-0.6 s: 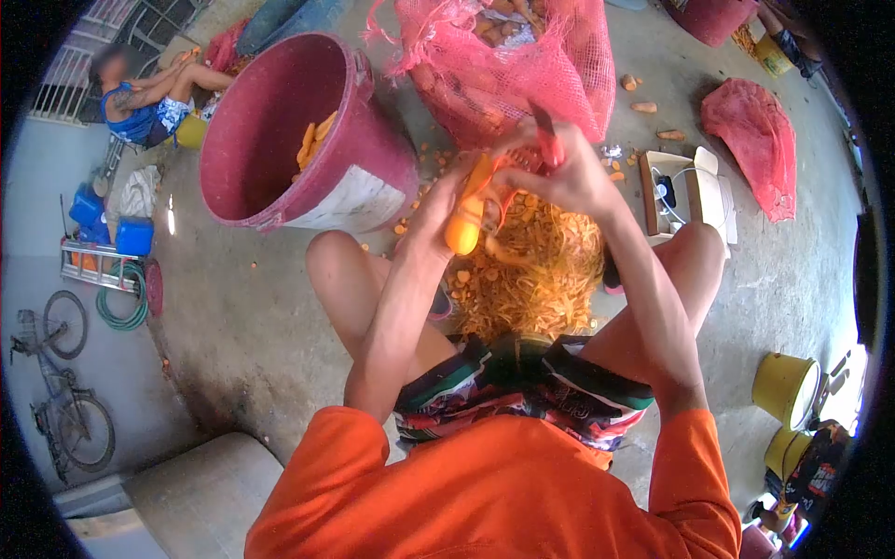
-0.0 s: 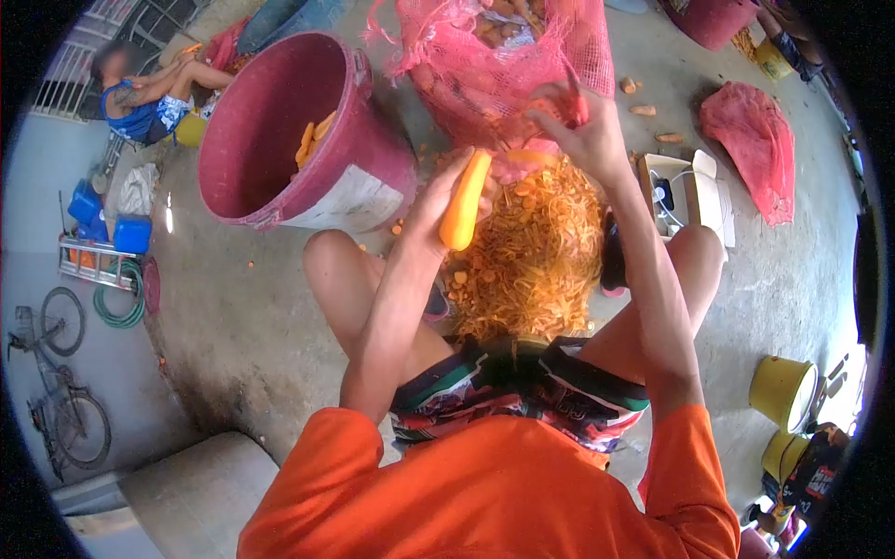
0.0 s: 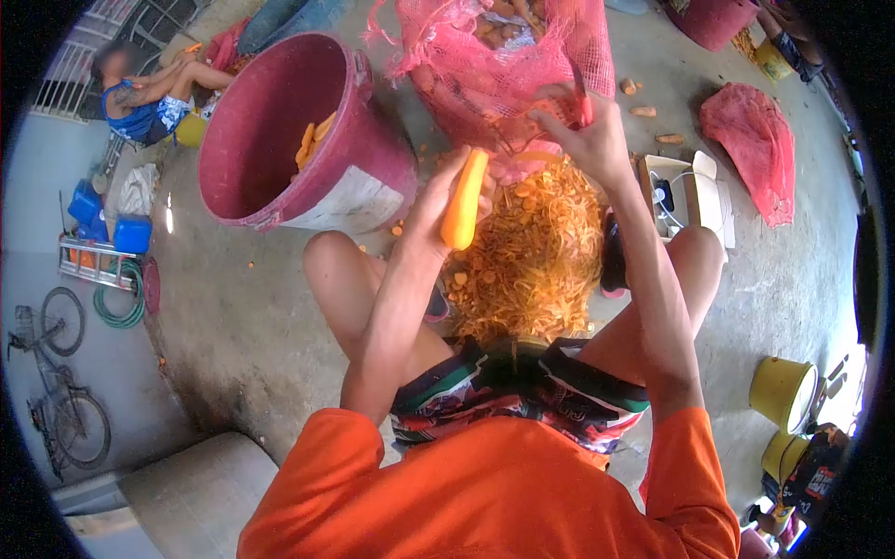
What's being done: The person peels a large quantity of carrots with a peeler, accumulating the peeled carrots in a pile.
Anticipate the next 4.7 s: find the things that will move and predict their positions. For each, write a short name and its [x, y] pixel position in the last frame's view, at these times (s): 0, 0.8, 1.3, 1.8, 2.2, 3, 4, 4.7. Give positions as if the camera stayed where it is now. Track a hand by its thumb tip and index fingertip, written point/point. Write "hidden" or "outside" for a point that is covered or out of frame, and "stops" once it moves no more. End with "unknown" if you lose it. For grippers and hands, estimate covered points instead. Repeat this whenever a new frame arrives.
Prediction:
peeled orange carrot: [464, 200] [460, 147] [478, 181] [479, 184] [463, 183] [473, 165] [456, 178] [273, 137]
red-handled peeler: [582, 98] [526, 149] [511, 164] [505, 188] [528, 177] [509, 176] [514, 166] [532, 185]
left hand: [460, 154]/[475, 155] [457, 138]/[466, 134] [486, 177]/[491, 171] [494, 200]/[490, 198] [475, 200]/[476, 198] [477, 166]/[479, 162] [460, 169]/[472, 171] [258, 150]/[288, 115]
right hand: [540, 117]/[544, 96] [528, 171]/[518, 141] [523, 177]/[521, 161] [525, 199]/[521, 188] [529, 183]/[541, 188] [516, 185]/[509, 165] [508, 178]/[514, 170] [525, 200]/[537, 191]

